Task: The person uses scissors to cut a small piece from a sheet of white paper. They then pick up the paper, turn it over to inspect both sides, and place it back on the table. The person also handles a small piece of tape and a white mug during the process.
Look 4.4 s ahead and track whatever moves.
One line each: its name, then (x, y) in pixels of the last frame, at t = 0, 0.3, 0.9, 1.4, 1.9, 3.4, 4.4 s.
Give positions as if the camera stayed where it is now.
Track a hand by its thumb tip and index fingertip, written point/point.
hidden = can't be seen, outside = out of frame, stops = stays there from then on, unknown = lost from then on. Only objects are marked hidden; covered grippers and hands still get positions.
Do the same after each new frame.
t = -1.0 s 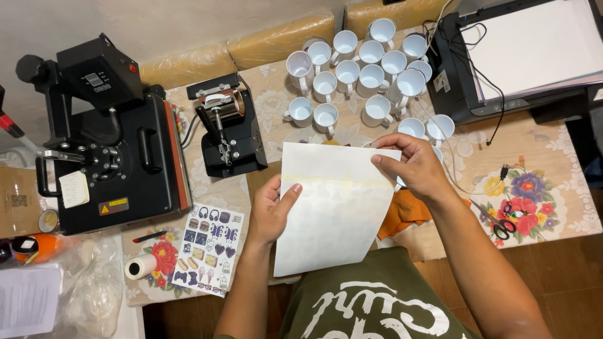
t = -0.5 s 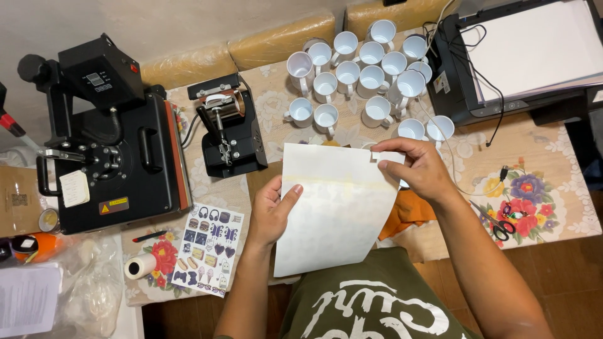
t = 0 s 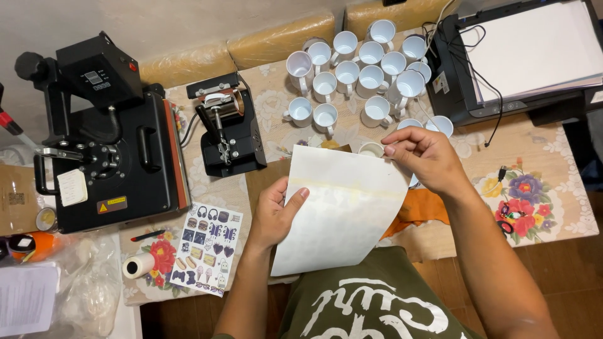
white paper sheet: (337, 208) (335, 208) (334, 205) (331, 207) (331, 208) (292, 159) (323, 205)
left hand: (308, 186)/(310, 187) (307, 185)/(309, 188) (305, 188)/(309, 191) (303, 189)/(307, 190) (300, 193)/(305, 191) (252, 166)/(244, 147) (300, 207)/(292, 201)
right hand: (390, 151)/(387, 140) (387, 160)/(385, 141) (380, 168)/(381, 141) (381, 169)/(377, 148) (376, 166)/(370, 151) (365, 188)/(361, 172) (362, 214)/(362, 203)

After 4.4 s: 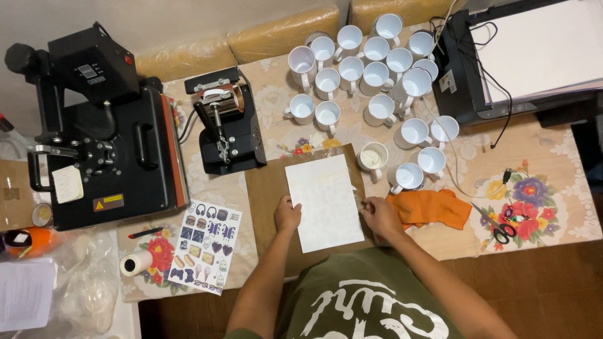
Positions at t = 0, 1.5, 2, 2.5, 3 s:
left hand: (300, 205)/(292, 199) (296, 203)/(288, 202) (292, 204)/(285, 201) (310, 199)/(306, 196) (323, 196)/(321, 193)
right hand: (363, 213)/(364, 202) (371, 170)/(375, 152) (380, 160)/(384, 155) (383, 158)/(386, 151) (378, 156)/(378, 148)

